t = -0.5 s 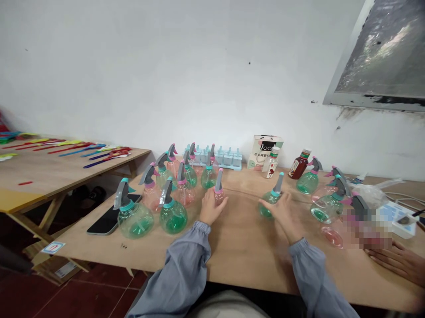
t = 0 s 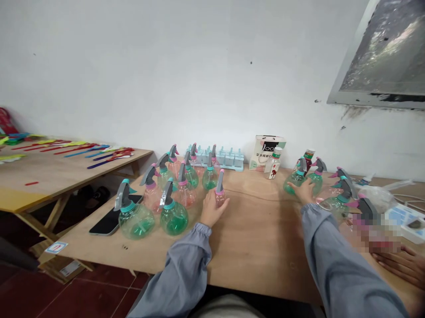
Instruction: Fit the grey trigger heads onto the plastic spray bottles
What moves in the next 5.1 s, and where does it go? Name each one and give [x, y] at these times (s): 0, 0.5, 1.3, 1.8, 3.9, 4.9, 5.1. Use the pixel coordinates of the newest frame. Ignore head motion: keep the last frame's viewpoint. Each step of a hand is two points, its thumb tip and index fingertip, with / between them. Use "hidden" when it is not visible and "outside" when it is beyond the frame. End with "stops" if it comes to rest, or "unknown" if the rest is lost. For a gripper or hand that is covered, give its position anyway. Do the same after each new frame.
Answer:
pink spray bottle with grey trigger: [218, 193] [237, 200] [245, 211] [246, 215] [304, 193] stops
green spray bottle with grey trigger: [210, 175] [210, 175] [210, 174] [217, 195] [232, 199] [255, 215] [254, 216]
left hand: [225, 199]/[221, 190] [239, 207]/[238, 193] [217, 179]/[219, 172] [223, 199]/[225, 189] [238, 211]/[240, 194] [223, 161]/[219, 155] [224, 169]/[218, 159]
right hand: [287, 179]/[305, 179] [244, 201]/[248, 184] [244, 194]/[242, 195] [241, 197]/[239, 194] [287, 192]/[288, 187] [251, 201]/[255, 189] [250, 201]/[253, 189]

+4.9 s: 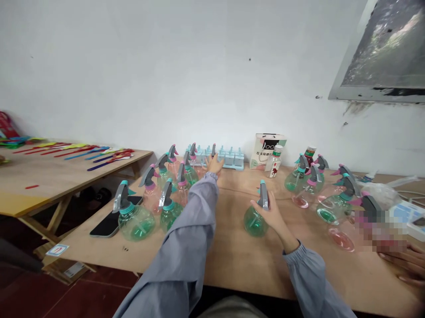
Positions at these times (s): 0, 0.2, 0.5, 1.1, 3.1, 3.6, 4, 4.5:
green spray bottle with grey trigger: [256, 216] [254, 217] [250, 221] [249, 220] [317, 212] stops
pink spray bottle with grey trigger: [214, 163] [214, 166] [214, 190] [216, 195] [219, 198] [250, 219] [246, 222] [242, 220]
green spray bottle with grey trigger: [169, 213] [169, 213] [169, 213] [169, 213] [169, 213] [169, 213] [171, 212] [206, 214]
left hand: [223, 161]/[219, 155] [224, 169]/[218, 159] [226, 194]/[220, 178] [223, 201]/[225, 192] [230, 207]/[231, 194] [252, 244]/[257, 231] [184, 208]/[155, 199] [211, 219]/[198, 205]
right hand: [252, 201]/[256, 189] [251, 201]/[253, 189] [245, 207]/[247, 194] [247, 203]/[249, 197] unknown

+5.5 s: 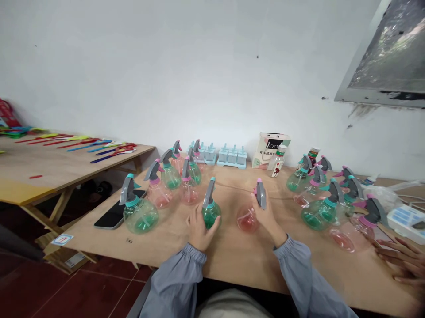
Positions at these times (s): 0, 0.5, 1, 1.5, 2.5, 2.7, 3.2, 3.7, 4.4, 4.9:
pink spray bottle with grey trigger: [250, 213] [299, 233] [325, 242] [356, 253] stops
green spray bottle with grey trigger: [211, 210] [212, 211] [215, 214] [227, 213] [238, 218] [238, 220] [239, 221] [241, 220] [255, 205] [278, 176]
pink spray bottle with grey trigger: [189, 188] [189, 188] [189, 188] [189, 188] [187, 184] [192, 185] [202, 187] [202, 187] [203, 188] [206, 190]
left hand: [216, 215]/[204, 202] [217, 216]/[204, 203] [220, 220]/[210, 204] [227, 221]/[221, 203] [198, 181]/[187, 173] [201, 187]/[192, 179] [210, 192]/[203, 183] [210, 192]/[203, 182] [210, 192]/[204, 182] [213, 195]/[207, 183]
right hand: [251, 193]/[251, 186] [300, 217]/[308, 207] unknown

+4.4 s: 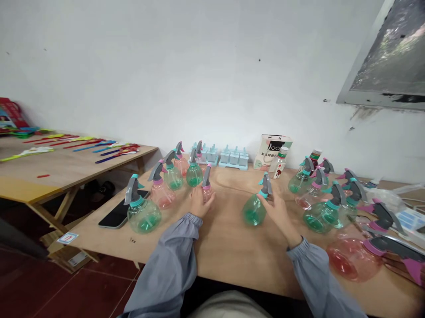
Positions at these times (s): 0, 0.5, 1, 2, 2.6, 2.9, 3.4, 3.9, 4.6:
green spray bottle with grey trigger: [256, 206] [279, 177] stops
pink spray bottle with grey trigger: [205, 189] [208, 191] [233, 194] [244, 215] stops
green spray bottle with grey trigger: [194, 171] [194, 171] [194, 171] [200, 173] [215, 197] stops
left hand: [212, 193]/[205, 183] [215, 196]/[209, 184] [238, 205]/[232, 190] [208, 175]/[196, 168] [214, 191]/[211, 190] stops
right hand: [259, 194]/[261, 191] [283, 169]/[289, 169] [234, 198]/[239, 181] [240, 206]/[245, 189] [240, 204]/[244, 188] [240, 205]/[244, 188] [241, 205]/[245, 193] [241, 204]/[245, 194] [241, 201]/[245, 190]

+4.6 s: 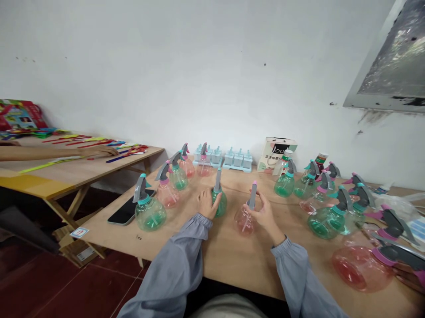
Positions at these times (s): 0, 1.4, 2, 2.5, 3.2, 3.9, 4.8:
pink spray bottle with grey trigger: [246, 216] [297, 198] stops
green spray bottle with grey trigger: [218, 199] [228, 202] [249, 218] [250, 221] [254, 223] [255, 222] [267, 219]
pink spray bottle with grey trigger: [204, 163] [204, 163] [205, 161] [206, 167] [227, 195] [226, 198] [223, 201]
left hand: [218, 193]/[216, 190] [227, 198]/[226, 191] [206, 158]/[200, 152] [209, 165]/[208, 157] [222, 200]/[221, 189] [227, 202]/[217, 187] [229, 204]/[217, 191]
right hand: [245, 204]/[249, 192] [271, 201]/[278, 192] [246, 203]/[249, 191] [246, 211]/[248, 194] [249, 211]/[253, 197] [252, 209]/[254, 198] [267, 206]/[266, 201]

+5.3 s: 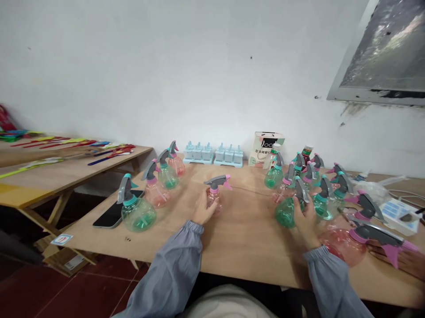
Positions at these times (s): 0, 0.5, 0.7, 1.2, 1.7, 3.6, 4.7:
pink spray bottle with grey trigger: [212, 197] [228, 204] [238, 209] [244, 214] [248, 214] [311, 236] [311, 236]
green spray bottle with grey trigger: [137, 211] [137, 211] [137, 211] [137, 211] [144, 210] [199, 208] [237, 211]
left hand: [217, 199]/[213, 189] [236, 213]/[224, 197] [243, 224]/[232, 203] [154, 202]/[116, 200] [161, 205]/[130, 203] [205, 214]/[193, 200] [168, 179]/[143, 175]
right hand: [297, 198]/[300, 191] [235, 207]/[251, 186] [230, 200]/[242, 184] [238, 201]/[245, 193] [245, 202]/[251, 196] [263, 253]/[264, 239] [236, 196]/[241, 191]

